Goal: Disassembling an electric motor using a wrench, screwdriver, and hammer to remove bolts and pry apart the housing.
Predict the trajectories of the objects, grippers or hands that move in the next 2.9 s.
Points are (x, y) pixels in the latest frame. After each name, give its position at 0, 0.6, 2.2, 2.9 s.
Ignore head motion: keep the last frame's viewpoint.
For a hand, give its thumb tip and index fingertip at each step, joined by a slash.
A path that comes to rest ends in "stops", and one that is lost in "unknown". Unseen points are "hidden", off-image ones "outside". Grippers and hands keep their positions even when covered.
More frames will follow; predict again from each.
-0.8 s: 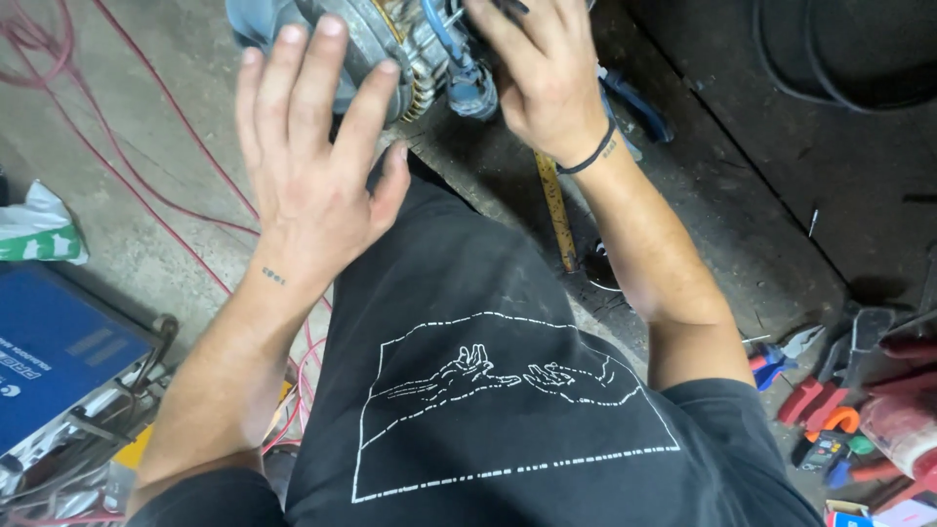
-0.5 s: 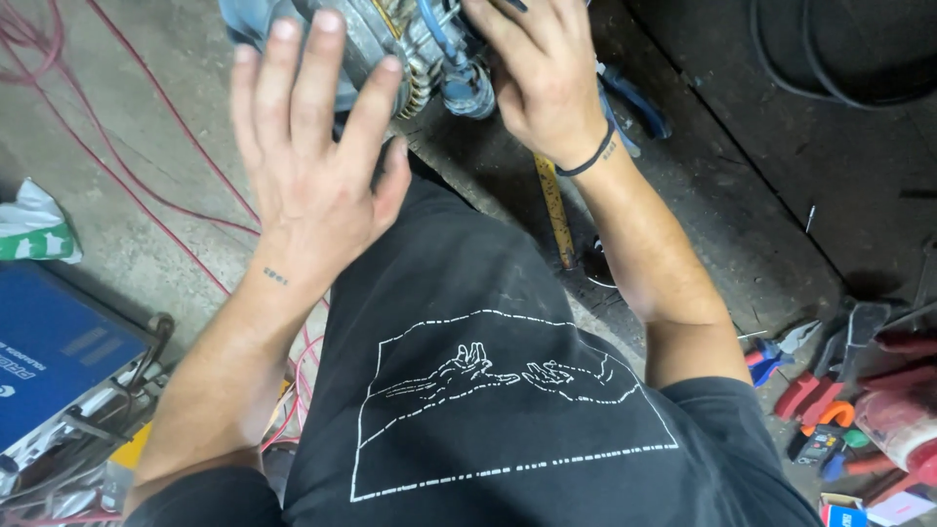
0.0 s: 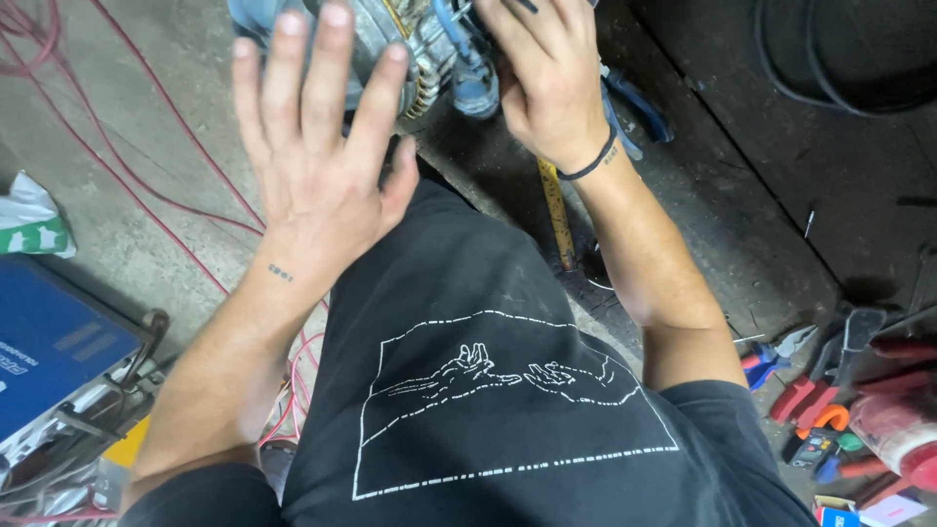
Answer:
gray metal electric motor: (395, 41) (397, 42) (405, 34) (409, 13)
left hand: (410, 132)/(407, 56) (416, 145)/(408, 54) (412, 75)/(407, 18) (415, 70)/(414, 42)
right hand: (527, 50)/(488, 2) (532, 56)/(486, 5) (484, 39)/(489, 17) (652, 92)/(661, 65)

